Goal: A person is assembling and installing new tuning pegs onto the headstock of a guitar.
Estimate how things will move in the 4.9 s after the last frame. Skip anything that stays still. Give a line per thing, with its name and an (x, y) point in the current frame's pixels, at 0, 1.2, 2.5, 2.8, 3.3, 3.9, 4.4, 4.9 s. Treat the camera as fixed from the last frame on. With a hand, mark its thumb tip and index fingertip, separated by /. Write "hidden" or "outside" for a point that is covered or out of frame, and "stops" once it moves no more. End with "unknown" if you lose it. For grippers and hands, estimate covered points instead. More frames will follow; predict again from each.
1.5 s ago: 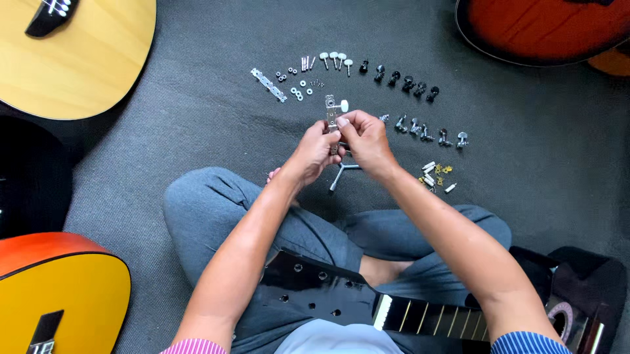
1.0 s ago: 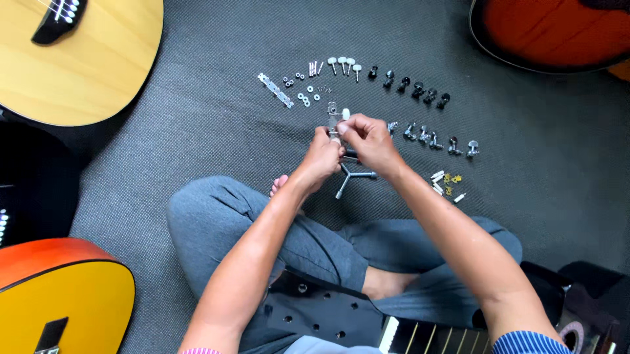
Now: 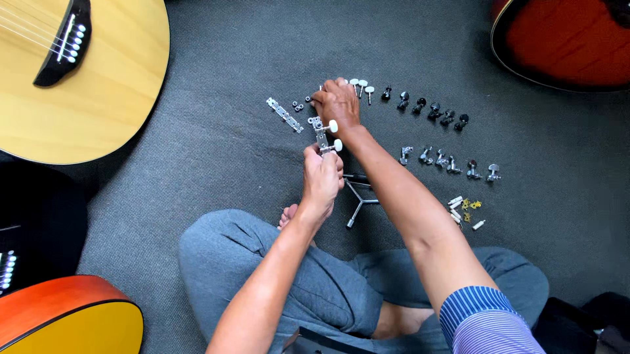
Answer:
metal tuner plate with white keys: (323, 143) (338, 142) (348, 148) stops
black-handled screwdriver: (356, 177) (356, 177) (356, 177) (356, 177) (356, 177) (356, 177) (369, 183) (369, 181)
small dark tuner gear: (313, 102) (361, 124) (345, 152) stops
left hand: (333, 156)/(328, 143) (345, 156)/(339, 141) (349, 161)/(350, 148) (348, 160)/(349, 147) (350, 159)/(350, 147) (352, 161)/(348, 145) stops
right hand: (312, 103)/(314, 101) (364, 119)/(364, 120) (354, 153)/(346, 149) (353, 152)/(345, 149) (358, 151)/(350, 147) (368, 189)/(365, 179) (375, 181)/(374, 179) (375, 182)/(373, 177)

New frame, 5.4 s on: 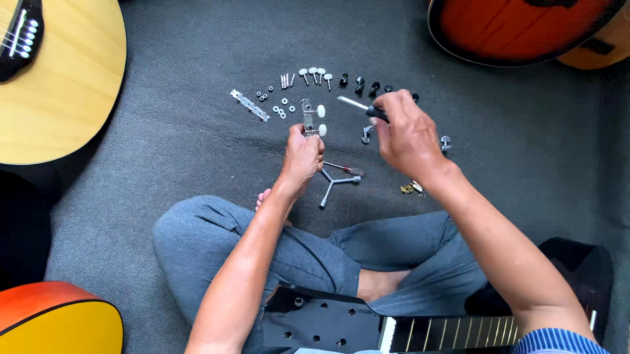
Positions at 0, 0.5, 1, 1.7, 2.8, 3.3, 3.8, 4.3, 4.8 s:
metal tuner plate with white keys: (309, 125) (309, 127) (310, 127) (312, 128) (314, 129) stops
black-handled screwdriver: (371, 110) (332, 129) (329, 127) (319, 128) (325, 136) (326, 138) (328, 137) (325, 142) (321, 142)
right hand: (379, 121)/(378, 107) (346, 125)/(344, 124) (344, 121)/(344, 122) (339, 118)/(337, 124) (353, 135)/(346, 136) (347, 134)/(347, 137) (347, 136)/(353, 135) stops

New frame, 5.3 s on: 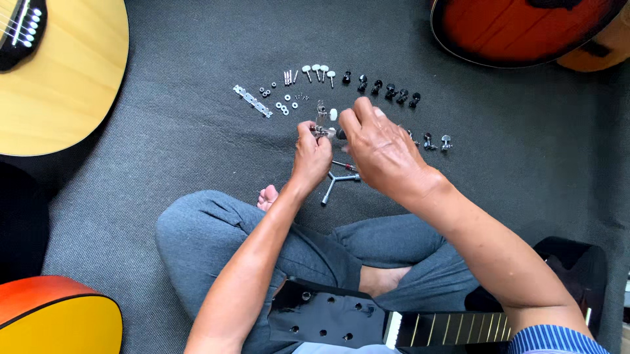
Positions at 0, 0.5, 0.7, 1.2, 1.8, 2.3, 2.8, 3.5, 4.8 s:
metal tuner plate with white keys: (320, 127) (320, 125) (322, 126) (319, 126) (316, 127) (315, 128) (313, 127) (291, 119) (296, 118)
black-handled screwdriver: (342, 134) (340, 133) (342, 132) (341, 132) (333, 135) (336, 141) (337, 140) (356, 124) (333, 152)
left hand: (323, 143)/(318, 126) (320, 140)/(315, 125) (322, 140)/(317, 125) (320, 140)/(315, 123) (318, 141)/(314, 126) (315, 142)/(310, 126) (314, 141)/(308, 125) (301, 128)/(290, 117) (307, 108)/(311, 122)
right hand: (352, 142)/(352, 134) (350, 143)/(354, 135) (355, 131)/(360, 136) (350, 134)/(357, 137) (356, 139)/(351, 145) (349, 146)/(350, 152) (344, 145)/(348, 156) (369, 130)/(362, 132) (329, 81)/(332, 71)

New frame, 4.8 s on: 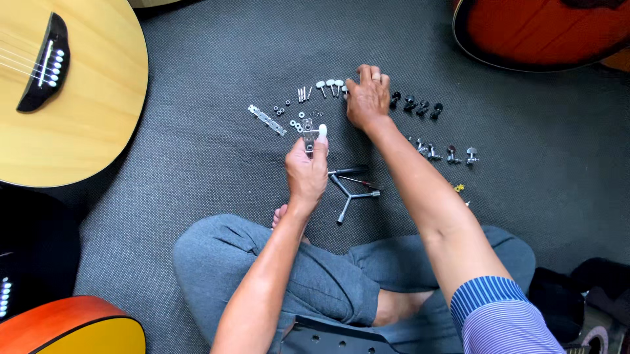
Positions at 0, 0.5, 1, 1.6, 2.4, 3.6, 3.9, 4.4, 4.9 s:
metal tuner plate with white keys: (309, 144) (310, 139) (326, 139) (324, 144) (318, 147) (309, 160) (312, 155) stops
white-knobbed tuning key: (345, 89) (360, 110) (380, 136) (346, 161) (338, 165) (329, 175) (333, 169) stops
left hand: (320, 134)/(325, 147) (318, 133)/(326, 144) (333, 147)/(337, 127) (316, 138)/(329, 134) (315, 140)/(327, 139) (306, 147)/(316, 147) (310, 143)/(318, 143) stops
right hand: (345, 96)/(348, 86) (343, 101)/(347, 102) (379, 133)/(372, 126) (348, 154)/(343, 151) (335, 164)/(329, 164) (326, 172)/(319, 172) (331, 168)/(325, 163) (330, 171)/(329, 160) (335, 165)/(327, 168)

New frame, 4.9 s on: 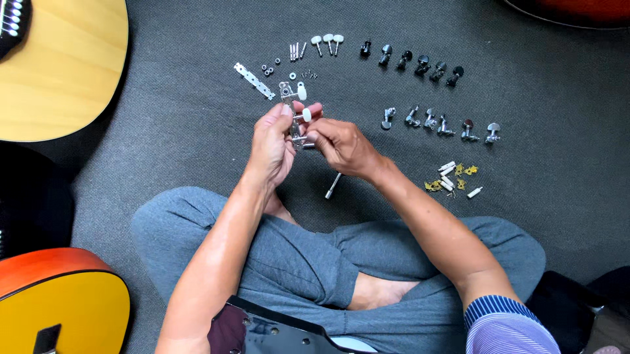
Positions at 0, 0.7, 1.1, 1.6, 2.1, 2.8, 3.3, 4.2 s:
metal tuner plate with white keys: (292, 117) (285, 115) (246, 102) (205, 90) (200, 92) (198, 92) (229, 80) (283, 90)
white-knobbed tuning key: (308, 137) (302, 132) (271, 121) (235, 105) (232, 104) (228, 103) (260, 88) (313, 100)
left hand: (289, 107)/(302, 105) (281, 104)/(295, 101) (261, 96)/(260, 90) (211, 80)/(211, 75) (186, 90)/(201, 73) (188, 90)/(197, 69) (221, 73)/(229, 62) (295, 96)/(288, 83)
right hand: (307, 134)/(299, 137) (305, 131)/(308, 139) (329, 116)/(331, 123) (323, 125)/(325, 124) (286, 61)/(281, 60) (301, 56)/(307, 41) (299, 51)/(298, 49) (300, 116)/(298, 108)

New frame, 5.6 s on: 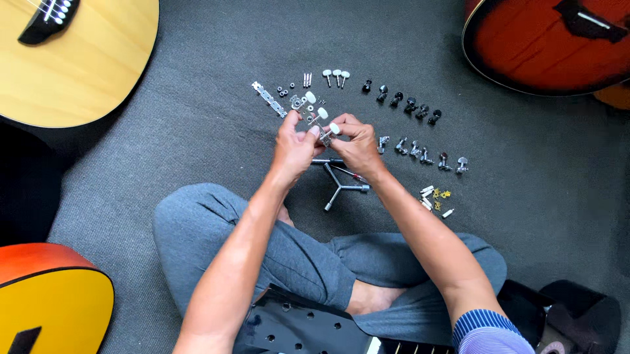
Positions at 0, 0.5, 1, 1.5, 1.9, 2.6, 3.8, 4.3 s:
metal tuner plate with white keys: (311, 120) (274, 98) (268, 95) (275, 98) (280, 100) (293, 103) stops
white-knobbed tuning key: (333, 130) (298, 104) (292, 96) (302, 102) (306, 102) hidden hidden hidden
small dark tuner gear: (292, 85) (292, 85) (293, 85) (307, 80) (320, 75) (307, 114) stops
left hand: (319, 128)/(316, 114) (282, 107)/(273, 96) (273, 100)/(261, 90) (282, 103)/(274, 92) (286, 103)/(277, 94) (301, 112)/(294, 102) stops
right hand: (322, 138)/(322, 130) (309, 97)/(306, 89) (294, 84)/(293, 83) (292, 83)/(293, 87) (319, 78)/(319, 81) (310, 116)/(307, 117) stops

